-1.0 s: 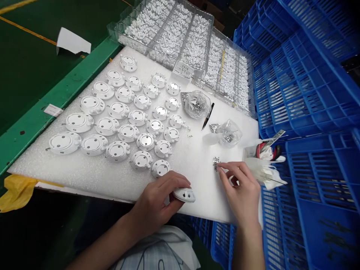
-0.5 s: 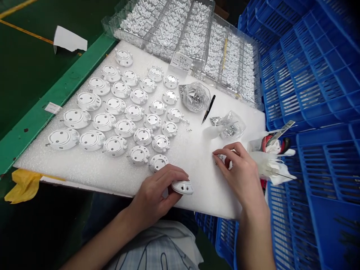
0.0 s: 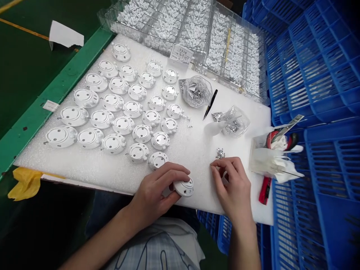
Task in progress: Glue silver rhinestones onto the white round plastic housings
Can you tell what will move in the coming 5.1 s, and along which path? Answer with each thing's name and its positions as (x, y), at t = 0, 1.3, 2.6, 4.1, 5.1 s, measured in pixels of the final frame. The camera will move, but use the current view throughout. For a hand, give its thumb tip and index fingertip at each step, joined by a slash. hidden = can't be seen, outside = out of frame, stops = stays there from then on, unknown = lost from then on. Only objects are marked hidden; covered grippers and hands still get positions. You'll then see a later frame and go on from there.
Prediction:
right hand: (216, 168)/(211, 168) (189, 194)/(189, 184) (206, 178)/(203, 177) (196, 193)/(192, 194) (191, 193)/(192, 195)

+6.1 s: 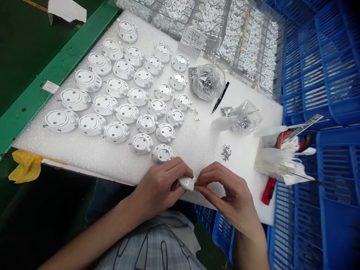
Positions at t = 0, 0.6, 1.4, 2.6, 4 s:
white round plastic housing: (187, 182) (189, 183) (187, 186) (188, 182) (197, 181)
left hand: (181, 179)/(191, 181) (184, 179)/(193, 182) (180, 180)/(193, 185) (184, 178)/(192, 181) (204, 196)/(198, 172)
right hand: (196, 186)/(197, 188) (198, 184)/(197, 187) (194, 190)/(197, 189) (204, 187)/(197, 179) (228, 164)/(226, 165)

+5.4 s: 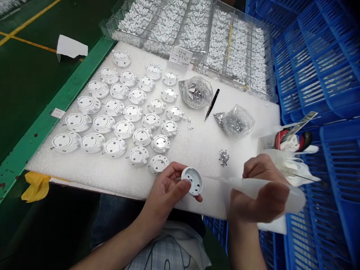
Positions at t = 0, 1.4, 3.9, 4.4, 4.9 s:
translucent glue squeeze bottle: (265, 193) (251, 194) (210, 148) stops
thin metal rod: (306, 178) (306, 178) (273, 191) (227, 179) (348, 208)
right hand: (276, 182)/(248, 197) (251, 184)/(242, 198) (335, 201)/(287, 165) (264, 183)/(250, 185) outside

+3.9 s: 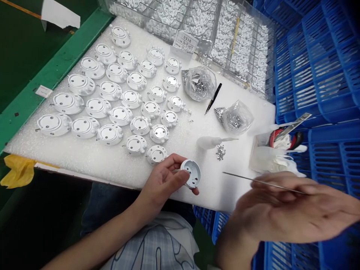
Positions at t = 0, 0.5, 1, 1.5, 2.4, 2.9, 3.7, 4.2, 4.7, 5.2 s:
white round plastic housing: (190, 173) (190, 174) (190, 171) (193, 171) (182, 178) (176, 181) (170, 180) (172, 180) (172, 180) (178, 180)
translucent glue squeeze bottle: (209, 143) (209, 143) (209, 143) (209, 143) (209, 143) (209, 143) hidden hidden hidden (220, 136)
thin metal rod: (267, 184) (226, 171) (335, 198) (292, 171) stops
tiny silver rhinestone: hidden hidden hidden hidden hidden hidden hidden hidden (188, 145) (192, 153)
left hand: (196, 169)/(191, 171) (196, 170)/(192, 171) (195, 165)/(193, 169) (196, 167)/(194, 170) (178, 179)/(188, 175) (171, 179)/(184, 182) (169, 180)/(177, 182) (170, 179)/(178, 181) (172, 179)/(179, 180) (179, 179)/(184, 180)
right hand: (324, 192)/(282, 160) (265, 174)/(248, 176) outside/(358, 211) (345, 178)/(359, 183) (200, 185)/(204, 174) (211, 137)/(214, 133) (197, 137)/(189, 126) (191, 129)/(189, 126) (190, 146)/(190, 149) (217, 139)/(228, 134)

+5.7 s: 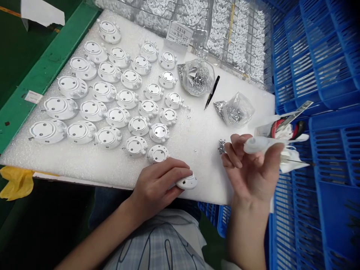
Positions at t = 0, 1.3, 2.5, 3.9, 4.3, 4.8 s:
translucent glue squeeze bottle: hidden (251, 176) (255, 177) (217, 133) stops
tiny silver rhinestone: (194, 151) (194, 151) (194, 151) (194, 151) (195, 150) (198, 166)
left hand: (185, 175)/(193, 176) (185, 174)/(193, 176) (185, 174)/(193, 177) (178, 175)/(192, 176) (179, 175)/(194, 176) (182, 177)/(199, 173)

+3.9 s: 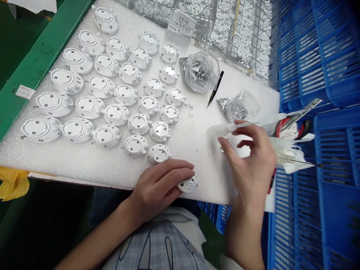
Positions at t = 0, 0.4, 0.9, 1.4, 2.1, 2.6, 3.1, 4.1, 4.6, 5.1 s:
white round plastic housing: (188, 183) (189, 183) (191, 184) (191, 184) (188, 204) (186, 200) (185, 200) (184, 198) (184, 200) (185, 202)
thin metal rod: (304, 163) (304, 163) (304, 163) (304, 163) (300, 161) (307, 162) (270, 195) (314, 194) (337, 171) (323, 167)
tiny silver rhinestone: (197, 151) (197, 150) (201, 167) (205, 166) hidden hidden hidden hidden hidden hidden
left hand: (180, 176)/(194, 178) (181, 176)/(197, 177) (184, 178)/(202, 174) (180, 176)/(205, 174) (194, 201)/(207, 197) (189, 199)/(208, 199) (189, 201)/(208, 196) (193, 203)/(202, 194) unknown
right hand: (221, 140)/(230, 131) (201, 151)/(198, 153) (200, 166)/(201, 172) (208, 164)/(206, 168) (312, 152)/(310, 158) (319, 153)/(310, 159) (270, 173)/(265, 164) outside/(352, 219) outside (220, 179)/(217, 179)

